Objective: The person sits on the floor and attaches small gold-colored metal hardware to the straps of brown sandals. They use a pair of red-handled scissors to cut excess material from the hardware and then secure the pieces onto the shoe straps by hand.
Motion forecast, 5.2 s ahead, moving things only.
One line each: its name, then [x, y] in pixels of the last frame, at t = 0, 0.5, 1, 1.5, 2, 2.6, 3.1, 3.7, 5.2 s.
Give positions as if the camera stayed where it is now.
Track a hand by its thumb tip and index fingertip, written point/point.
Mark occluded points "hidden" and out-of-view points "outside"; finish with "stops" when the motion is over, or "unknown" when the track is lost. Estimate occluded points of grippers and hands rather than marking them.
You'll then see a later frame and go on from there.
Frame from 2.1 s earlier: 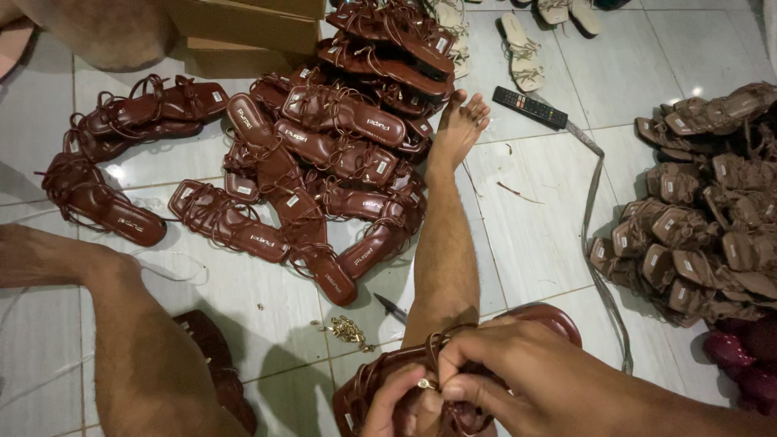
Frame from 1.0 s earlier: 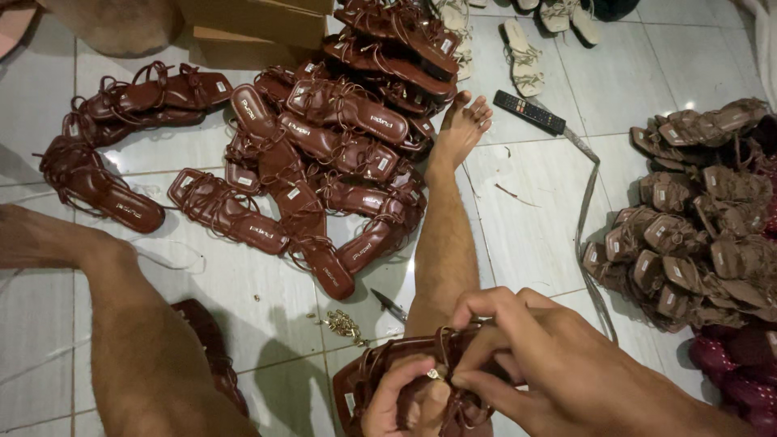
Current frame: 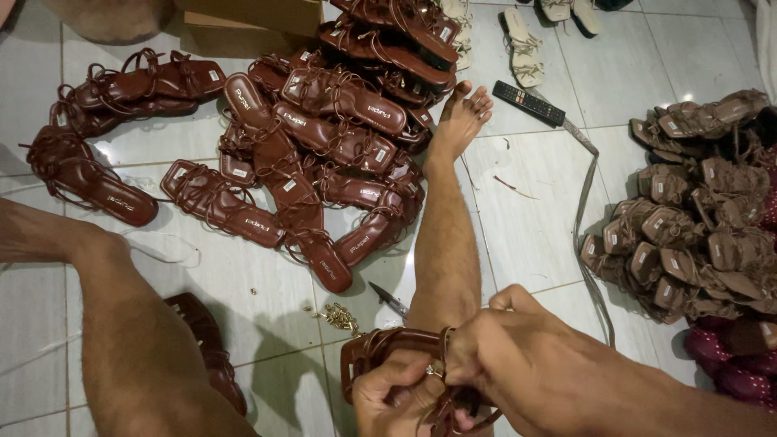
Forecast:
brown strappy sandal: [443, 374] [444, 376] [448, 381] [446, 382] [447, 380] [462, 378] [457, 376] [457, 380] [464, 374]
small gold metal end cap: [433, 370] [437, 370] [426, 371] [436, 381] [432, 381] [438, 384] stops
left hand: [20, 190]/[19, 192] [113, 215]/[108, 214] [413, 380]/[410, 365] [434, 389]/[425, 373] [432, 384]/[422, 372] [439, 391]/[429, 375] [434, 389]/[430, 377] [439, 392]/[432, 382] [435, 392]/[429, 376]
right hand: [479, 375]/[482, 361] [469, 378]/[462, 361] [469, 390]/[460, 355] [463, 388]/[450, 336] [477, 409]/[480, 375] [465, 395]/[519, 411] [459, 385]/[526, 397] [461, 384]/[522, 410] [465, 378]/[524, 371]

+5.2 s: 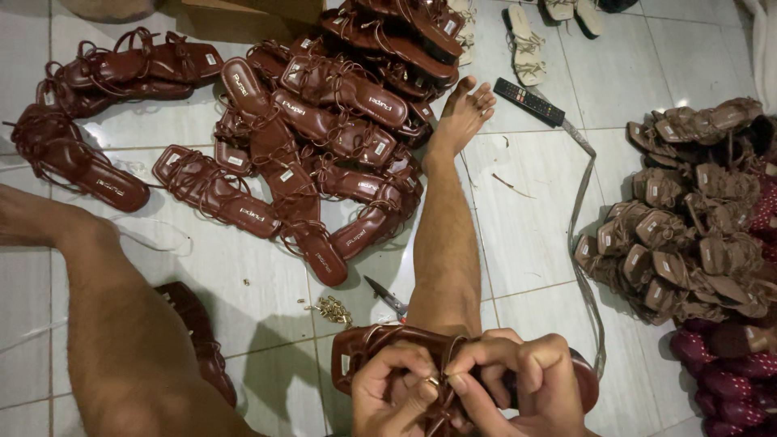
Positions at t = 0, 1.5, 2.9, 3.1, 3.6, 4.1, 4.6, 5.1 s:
brown strappy sandal: [459, 370] [426, 368] [418, 347] [417, 344] [416, 342] [421, 341] [430, 339] [429, 340]
small gold metal end cap: [433, 381] hidden [483, 387] [484, 388] [484, 384] [483, 380] hidden hidden
left hand: [428, 388]/[422, 371] [450, 383]/[447, 360] [459, 417]/[458, 426] [467, 401]/[460, 419] [476, 405]/[465, 409] [471, 384]/[457, 380] [482, 391]/[471, 402] [469, 368]/[470, 385]
right hand: [460, 374]/[522, 368] [476, 357]/[525, 358] [494, 381]/[544, 392] [489, 381]/[538, 392] [493, 378]/[536, 393] [493, 371]/[528, 392] [521, 399]/[537, 413] [521, 394]/[533, 414]

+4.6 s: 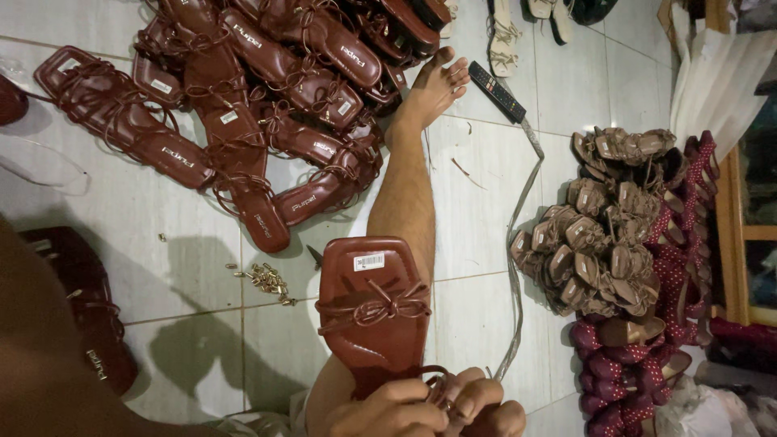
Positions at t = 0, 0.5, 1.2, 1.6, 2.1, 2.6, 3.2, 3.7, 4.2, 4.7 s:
brown strappy sandal: [379, 334] [378, 336] [378, 336] [363, 328] [330, 322] [244, 324] [182, 306] [172, 300] [170, 307] [170, 307]
left hand: [441, 414]/[430, 426] [435, 392]/[435, 412] [445, 397]/[428, 399] [439, 402]/[425, 398] [387, 419]/[375, 420] [267, 368]/[247, 364] [190, 326]/[175, 314] [150, 338]/[123, 321] outside [47, 419]/[47, 416]
right hand: [467, 410]/[478, 423] [465, 403]/[472, 422] [470, 412]/[470, 427] [448, 408]/[462, 417] [425, 401]/[447, 424] [355, 361]/[389, 365] [237, 299]/[246, 290] [224, 301]/[230, 290] [230, 302]/[232, 297] [231, 307]/[233, 299]

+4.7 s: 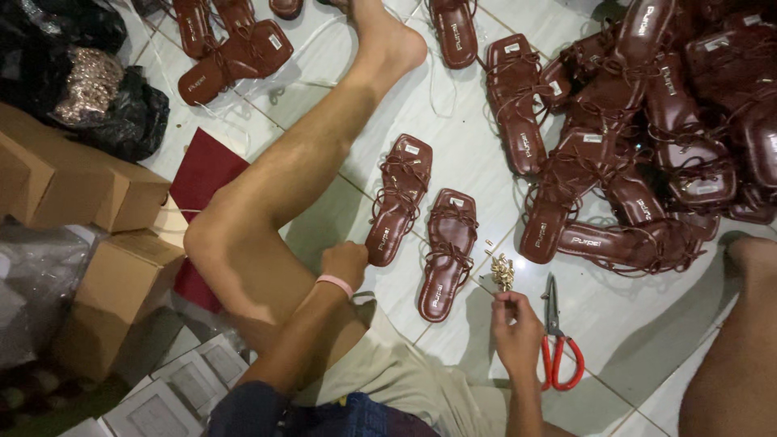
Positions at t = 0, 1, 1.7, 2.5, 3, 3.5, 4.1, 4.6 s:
long thin tan stick: hidden [429, 323] [374, 354] [525, 325] [495, 378] [509, 376] [516, 361] [516, 361]
short thin brown twig: outside outside outside outside outside outside [527, 318] [493, 314]
left hand: [359, 264]/[359, 262] [382, 332]/[398, 322] [471, 310]/[474, 304] [492, 274]/[494, 275] [488, 348]/[484, 336] [500, 362]/[507, 340] [513, 326]/[519, 314] [492, 314]/[495, 306]
right hand: [499, 302]/[504, 297] [505, 304]/[509, 294] [477, 331]/[471, 326] [712, 379]/[707, 375] outside outside [525, 322]/[514, 319] [496, 322]/[488, 318]

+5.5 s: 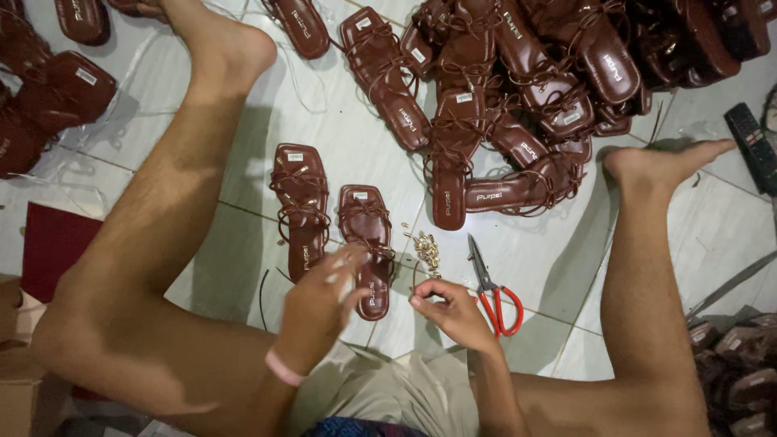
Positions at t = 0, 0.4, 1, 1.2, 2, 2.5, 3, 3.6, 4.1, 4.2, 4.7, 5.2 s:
small gold metal end cap: [414, 290] [417, 288] [416, 272] [416, 266] [422, 270] hidden hidden [420, 267] hidden hidden hidden [414, 246]
left hand: [362, 292]/[353, 255] [395, 284]/[410, 274] [398, 270]/[419, 254] [401, 274]/[410, 263] [378, 254]/[382, 255] [395, 265]/[414, 254] [418, 280]/[422, 269] [414, 277]/[413, 271] [416, 272]/[418, 263] [417, 273]/[418, 264] [416, 272]/[419, 266] [400, 249]/[407, 243]
right hand: [415, 302]/[416, 302] [419, 298]/[420, 297] [412, 284]/[415, 282] [421, 278]/[422, 275] [425, 279]/[427, 281] [415, 286]/[417, 284] [431, 263]/[426, 263] [432, 263]/[430, 253] [430, 267]/[430, 263] [430, 269]/[429, 265] [436, 278]/[438, 266] [481, 315]/[504, 305]

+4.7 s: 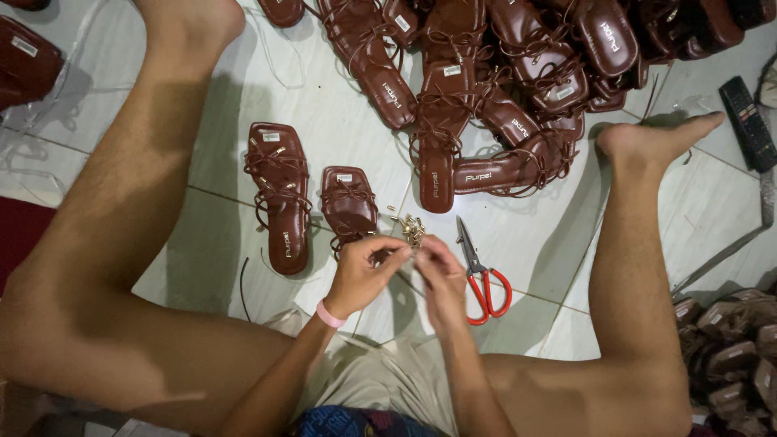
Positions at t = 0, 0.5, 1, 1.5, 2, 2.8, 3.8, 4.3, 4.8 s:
red-handled scissors: [478, 271] [476, 271] [447, 306] [421, 290] [418, 271] [419, 267] [505, 255] [480, 247] [480, 247]
small gold metal end cap: hidden [401, 227] hidden hidden hidden hidden hidden [420, 258] [419, 258]
short thin brown twig: hidden [398, 224] [405, 226] [411, 227] [427, 225] [415, 220] [424, 252] hidden hidden
left hand: [404, 254]/[406, 247] [386, 231]/[393, 224] [396, 233]/[395, 225] [410, 243]/[410, 234] [408, 231]/[410, 225] [404, 220]/[405, 218] [409, 251]/[408, 251] [411, 264]/[405, 260] [409, 270]/[412, 255]
right hand: [425, 258]/[426, 246] [471, 291]/[493, 279] [418, 319]/[426, 316] [416, 310]/[403, 292] [410, 284]/[406, 281] [412, 276]/[408, 279] [491, 263]/[501, 276] [426, 276]/[427, 266] [433, 267]/[426, 264]

